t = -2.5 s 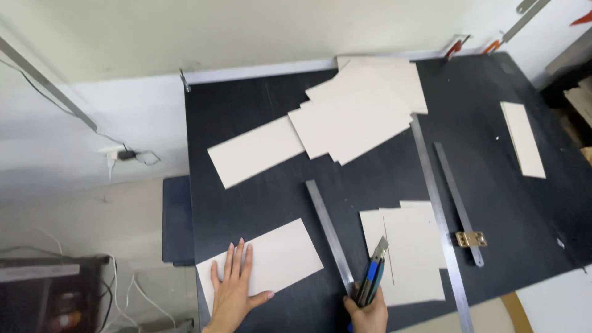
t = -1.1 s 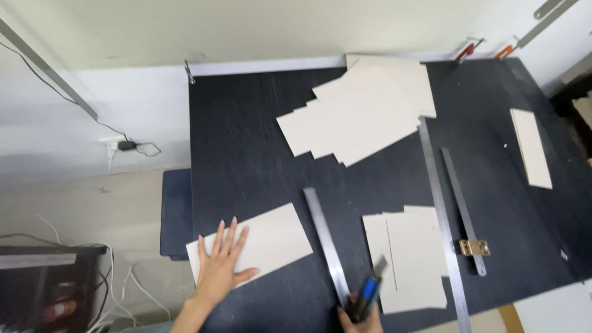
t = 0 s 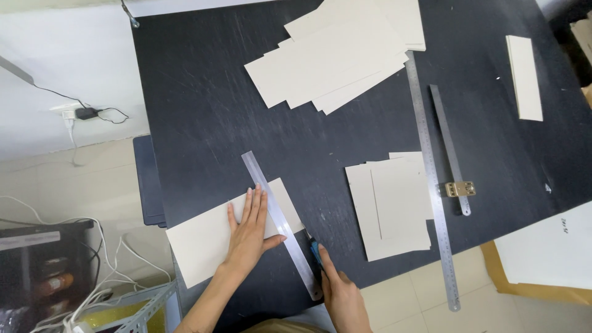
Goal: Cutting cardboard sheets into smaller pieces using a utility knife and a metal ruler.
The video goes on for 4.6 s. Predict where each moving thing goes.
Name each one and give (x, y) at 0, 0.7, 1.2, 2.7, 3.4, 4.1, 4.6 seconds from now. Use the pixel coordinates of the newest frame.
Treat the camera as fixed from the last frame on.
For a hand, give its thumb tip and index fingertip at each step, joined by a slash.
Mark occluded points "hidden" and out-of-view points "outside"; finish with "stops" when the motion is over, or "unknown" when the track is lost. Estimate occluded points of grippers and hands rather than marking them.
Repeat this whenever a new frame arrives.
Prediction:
blue utility knife: (316, 251) (312, 247) (311, 246) (317, 229) (315, 252) (296, 213) (290, 185)
short steel ruler: (281, 225) (289, 216) (288, 216) (290, 219) stops
left hand: (285, 238)/(264, 193) (296, 233)/(274, 185) stops
right hand: (322, 276)/(321, 247) (337, 283)/(318, 247) (335, 287)/(316, 247) (326, 249)/(317, 225) (329, 273)/(320, 243) (309, 232)/(300, 207) (298, 202)/(292, 177)

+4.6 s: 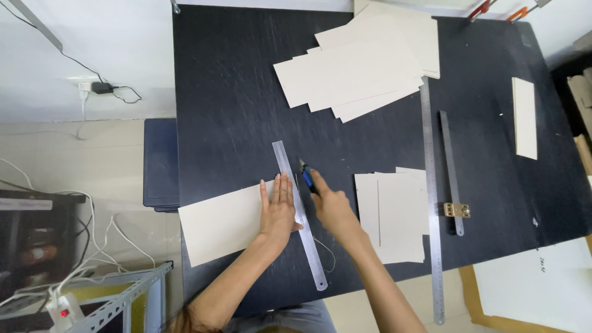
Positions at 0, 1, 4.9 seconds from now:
blue utility knife: (308, 179) (332, 209) hidden
short steel ruler: (300, 216) (288, 223) hidden
narrow cardboard sheet: (237, 221) (235, 225) (253, 194)
left hand: (301, 227)/(288, 181) (285, 239)/(274, 193) (130, 166)/(140, 154)
right hand: (314, 197)/(311, 173) (334, 227)/(337, 197) unknown

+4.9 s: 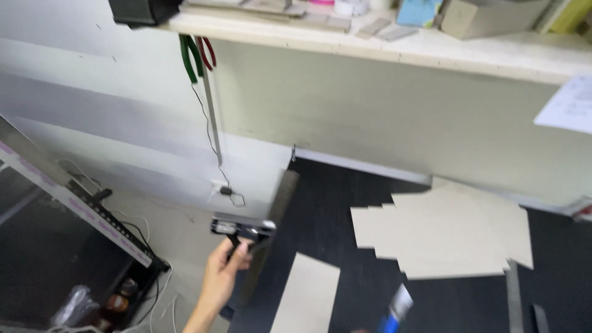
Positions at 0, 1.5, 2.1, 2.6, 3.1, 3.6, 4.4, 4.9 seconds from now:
blue utility knife: hidden (292, 316) (291, 298) (291, 295) (280, 285) (275, 293) outside outside
combination square: (259, 229) (243, 287) (224, 268) (233, 267) (233, 267) (233, 265) outside outside
narrow cardboard sheet: (307, 296) outside (258, 326) (257, 321) (258, 323) (255, 323) (248, 315) (250, 314)
left hand: (242, 242)/(248, 237) (258, 298)/(259, 268) (242, 265)/(237, 269) (258, 264)/(252, 262) (259, 264)/(252, 262) (260, 265)/(254, 262) outside/(229, 320) outside/(231, 320)

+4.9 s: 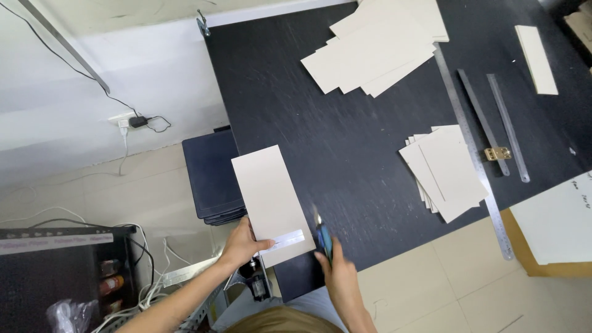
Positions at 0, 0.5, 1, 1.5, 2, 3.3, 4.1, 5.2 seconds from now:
blue utility knife: (324, 239) (316, 260) (381, 215) (373, 59) (370, 55) (303, 178) (296, 182) (276, 184)
combination square: (246, 259) (247, 258) (234, 201) (221, 187) (209, 173) (222, 215) (215, 211) (213, 201)
narrow cardboard sheet: (271, 204) (273, 201) (259, 148) (249, 76) stops
narrow cardboard sheet: (347, 56) (347, 56) (347, 56) (349, 56) (340, 55) (283, 231) (269, 231) (271, 224)
left hand: (274, 243)/(257, 220) (274, 241)/(258, 222) (254, 183)/(243, 169) unknown
right hand: (317, 256)/(329, 236) (317, 283)/(322, 250) (359, 225)/(369, 225) (350, 62)/(366, 72) (346, 57)/(362, 61) (286, 193)/(294, 189) (273, 194)/(284, 184) (293, 206)/(278, 180)

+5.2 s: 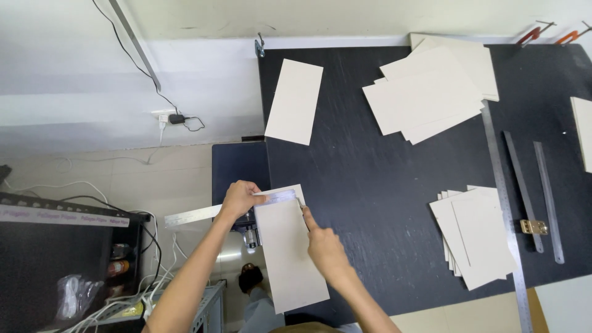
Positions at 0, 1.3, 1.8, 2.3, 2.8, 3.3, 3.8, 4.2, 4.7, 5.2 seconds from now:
blue utility knife: (304, 212) (331, 258) (322, 284) (323, 286) (330, 277) (321, 285) (340, 233) (327, 137) (322, 123) (319, 131)
combination square: (240, 215) (251, 291) (255, 283) (257, 282) (254, 273) (253, 270) (257, 256) (243, 169) (259, 146) (252, 161)
narrow cardboard sheet: (290, 248) (282, 236) (286, 232) (285, 228) (293, 225) (293, 225) (291, 209) (300, 113) (295, 104) (271, 119)
left hand: (269, 199)/(262, 200) (285, 274)/(268, 256) (285, 268)/(272, 244) (286, 265)/(273, 244) (287, 260)/(275, 236) (287, 259)/(274, 242) (283, 243)/(276, 220) (263, 152)/(258, 133) (270, 129)/(267, 116) (256, 147)/(256, 153)
right hand: (317, 237)/(307, 208) (321, 260)/(337, 241) (322, 310)/(327, 279) (319, 287)/(339, 264) (326, 294)/(338, 266) (324, 317)/(326, 281) (322, 236)/(328, 231) (310, 143)/(320, 142) (304, 122)/(312, 123) (300, 131)/(309, 135)

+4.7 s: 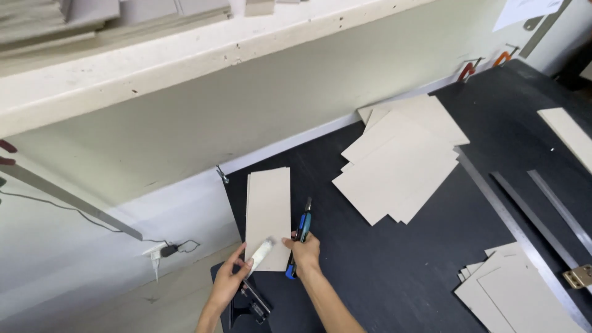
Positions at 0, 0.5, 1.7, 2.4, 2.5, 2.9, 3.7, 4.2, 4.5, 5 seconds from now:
blue utility knife: (302, 233) (301, 245) (385, 238) outside outside outside outside outside outside outside
combination square: (244, 283) (243, 299) (243, 312) outside outside outside outside outside outside outside
narrow cardboard sheet: (270, 218) (251, 244) (252, 219) stops
wide cardboard sheet: (384, 176) (384, 176) (350, 205) outside outside outside outside outside outside outside
left hand: (250, 261)/(245, 244) (243, 281)/(246, 287) (249, 297)/(246, 305) outside outside outside/(254, 328) outside outside/(252, 326) outside/(252, 325) outside/(287, 318)
right hand: (284, 238)/(292, 236) (281, 252)/(292, 254) (365, 243)/(380, 229) outside outside outside outside outside outside outside

